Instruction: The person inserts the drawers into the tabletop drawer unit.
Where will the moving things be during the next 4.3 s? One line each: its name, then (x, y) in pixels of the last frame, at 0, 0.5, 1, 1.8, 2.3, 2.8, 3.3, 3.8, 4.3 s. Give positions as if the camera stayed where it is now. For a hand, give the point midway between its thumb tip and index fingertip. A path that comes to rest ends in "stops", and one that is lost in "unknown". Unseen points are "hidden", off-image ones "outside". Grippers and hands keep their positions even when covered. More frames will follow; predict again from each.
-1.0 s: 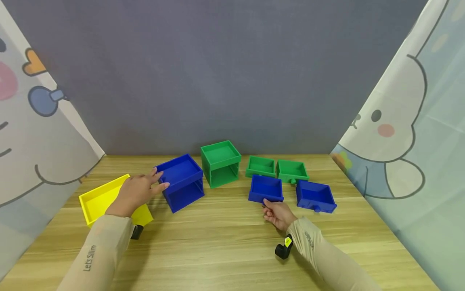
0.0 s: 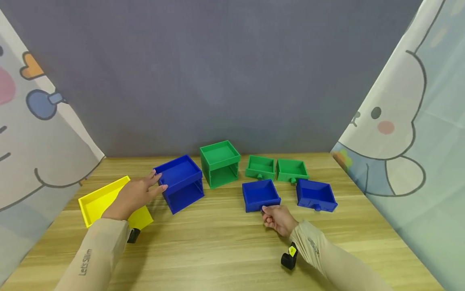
blue plastic drawer: (261, 196) (243, 209) (221, 213) (202, 213) (196, 211) (192, 209) (194, 207) (193, 207) (190, 204)
right hand: (262, 213) (247, 230) (226, 235) (207, 234) (199, 231) (194, 228) (196, 227) (193, 227) (191, 223)

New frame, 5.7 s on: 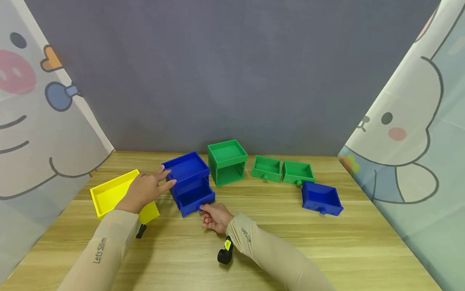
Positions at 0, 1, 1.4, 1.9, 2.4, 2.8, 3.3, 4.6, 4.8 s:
right hand: (197, 214) (194, 209) (192, 207) (192, 205) (193, 205) (216, 207) (239, 213) (319, 222) (323, 221)

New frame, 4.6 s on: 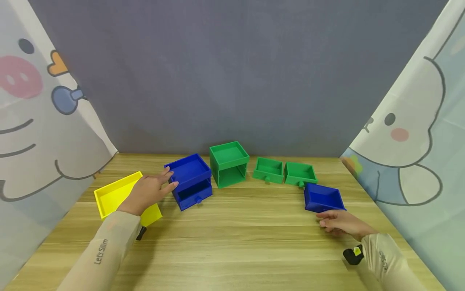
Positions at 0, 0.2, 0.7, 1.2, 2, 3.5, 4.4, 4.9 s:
blue plastic drawer: (324, 199) (324, 199) (324, 199) (324, 199) (323, 199) (285, 192) (251, 193) (228, 197)
right hand: (322, 224) (325, 223) (330, 217) (328, 216) (323, 216) (285, 212) (253, 215) (231, 219)

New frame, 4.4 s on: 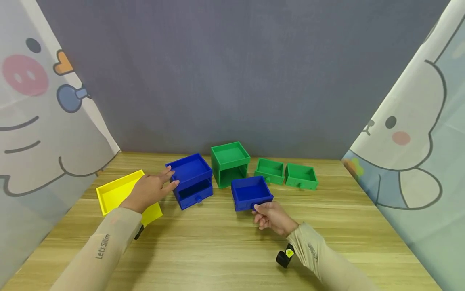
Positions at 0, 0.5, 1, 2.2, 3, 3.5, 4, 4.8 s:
blue plastic drawer: (251, 193) (229, 196) (213, 197) (204, 198) stops
right hand: (253, 215) (231, 219) (215, 219) (207, 219) (206, 218) (207, 216) (207, 214) (203, 214)

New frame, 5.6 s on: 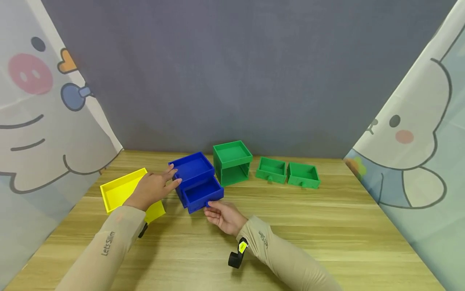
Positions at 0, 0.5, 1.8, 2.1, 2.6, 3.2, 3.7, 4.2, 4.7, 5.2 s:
blue plastic drawer: (202, 193) (201, 190) (199, 185) (199, 186) (196, 186) (196, 186) (213, 176) stops
left hand: (174, 178) (175, 177) (175, 177) (175, 177) (175, 178) (175, 178) (175, 177) (184, 173) (218, 160) (221, 158)
right hand: (206, 208) (205, 206) (200, 198) (199, 195) (198, 193) (196, 192) (200, 193) (257, 188) (275, 185) (273, 180)

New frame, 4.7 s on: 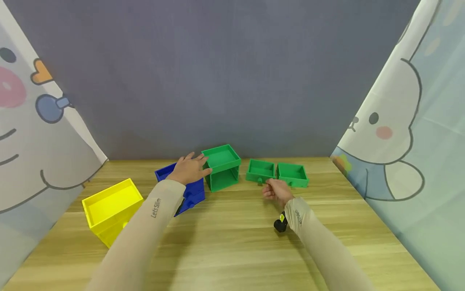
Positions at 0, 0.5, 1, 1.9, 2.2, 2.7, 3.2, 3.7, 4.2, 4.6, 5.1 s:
green plastic drawer: (261, 171) (261, 171) (260, 170) (254, 177) (253, 182) (241, 188) (231, 186) stops
right hand: (265, 187) (262, 182) (258, 181) (257, 186) (258, 194) (247, 202) (235, 199) stops

